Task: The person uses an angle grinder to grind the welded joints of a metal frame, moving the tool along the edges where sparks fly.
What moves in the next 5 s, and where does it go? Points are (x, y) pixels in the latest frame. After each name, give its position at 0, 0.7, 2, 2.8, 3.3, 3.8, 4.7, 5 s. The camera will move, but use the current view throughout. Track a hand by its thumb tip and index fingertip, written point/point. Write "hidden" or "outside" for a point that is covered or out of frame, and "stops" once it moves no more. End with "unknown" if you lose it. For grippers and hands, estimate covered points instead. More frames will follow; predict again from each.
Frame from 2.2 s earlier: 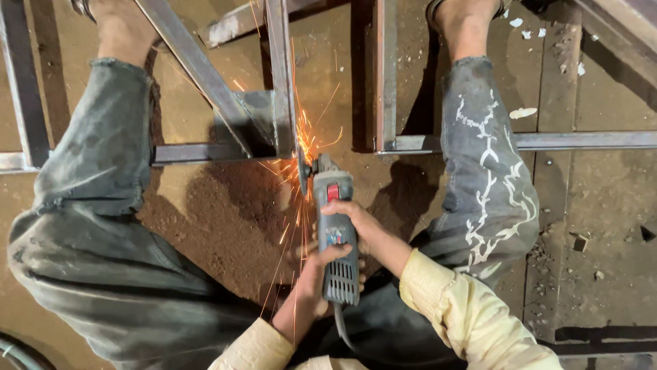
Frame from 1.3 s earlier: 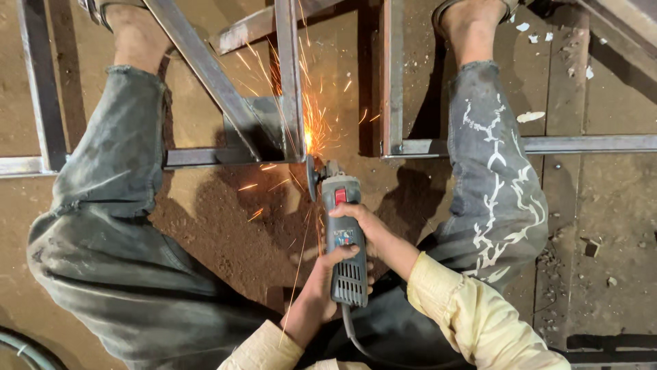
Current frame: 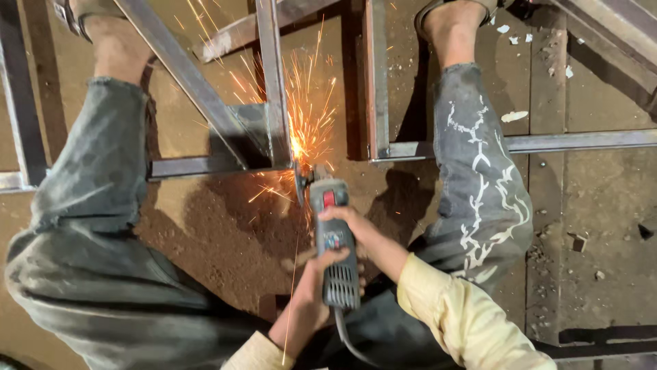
grey angle grinder: (334, 236) (315, 254) (326, 235) stops
left hand: (342, 253)/(356, 259) (320, 260)/(338, 265) (325, 252)/(341, 256) (323, 249)/(339, 254) (325, 255)/(339, 257) (322, 249)/(336, 254) stops
right hand: (324, 216)/(319, 225) (299, 230)/(300, 241) (314, 219)/(317, 220) (312, 212)/(314, 209) (310, 219)/(313, 211) (311, 217)/(312, 217) (309, 216)/(305, 218) (307, 219)/(313, 210)

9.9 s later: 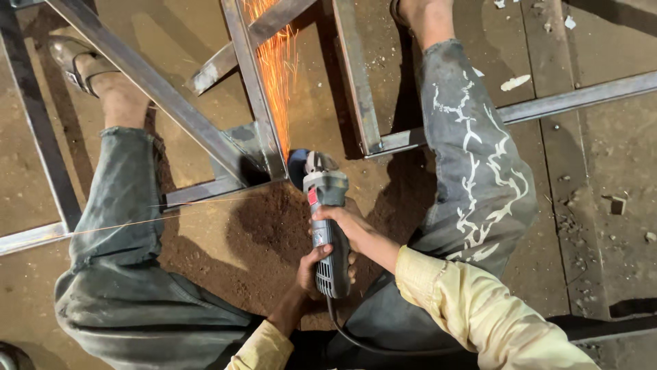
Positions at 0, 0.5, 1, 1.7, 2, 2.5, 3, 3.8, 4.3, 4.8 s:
left hand: (327, 245)/(348, 247) (327, 242)/(347, 245) (339, 245)/(355, 249) (346, 255)/(342, 252) (345, 253)/(342, 251) (343, 253)/(338, 250) (344, 252)/(339, 249) (345, 250)/(338, 250) (341, 248)/(335, 246) (338, 246)/(333, 245)
right hand: (318, 215)/(317, 210) (317, 215)/(315, 216) (327, 212)/(327, 213) (312, 221)/(313, 207) (312, 221)/(311, 206) (310, 221)/(311, 209) (310, 219)/(310, 207) (310, 218)/(309, 205) (308, 217)/(307, 207) (306, 213)/(307, 201)

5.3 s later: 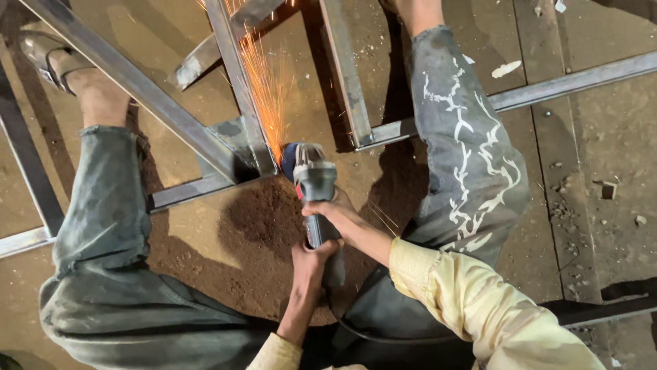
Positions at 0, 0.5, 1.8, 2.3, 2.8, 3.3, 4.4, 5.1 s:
right hand: (306, 212)/(311, 194) (304, 208)/(306, 197) (308, 218)/(310, 206) (302, 219)/(302, 212) (302, 219)/(302, 208) (302, 217)/(301, 207) (300, 218)/(299, 205) (299, 215)/(297, 202)

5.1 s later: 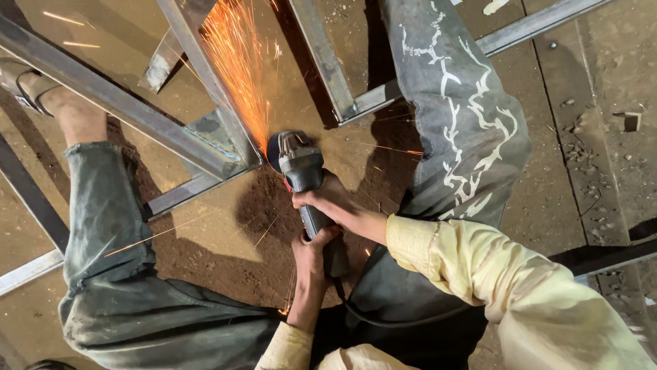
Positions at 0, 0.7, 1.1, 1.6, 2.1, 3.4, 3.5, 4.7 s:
left hand: (333, 229)/(326, 223) (331, 226)/(326, 222) (329, 226)/(324, 221) (328, 224)/(324, 220) (327, 224)/(326, 222) (327, 225)/(326, 221) (327, 224)/(324, 220) (335, 230)/(356, 225)
right hand: (293, 200)/(290, 187) (293, 198)/(292, 185) (292, 198)/(290, 186) (290, 196)/(289, 182) (289, 195)/(287, 183) (289, 196)/(285, 182) (289, 196)/(286, 181) (318, 191)/(306, 199)

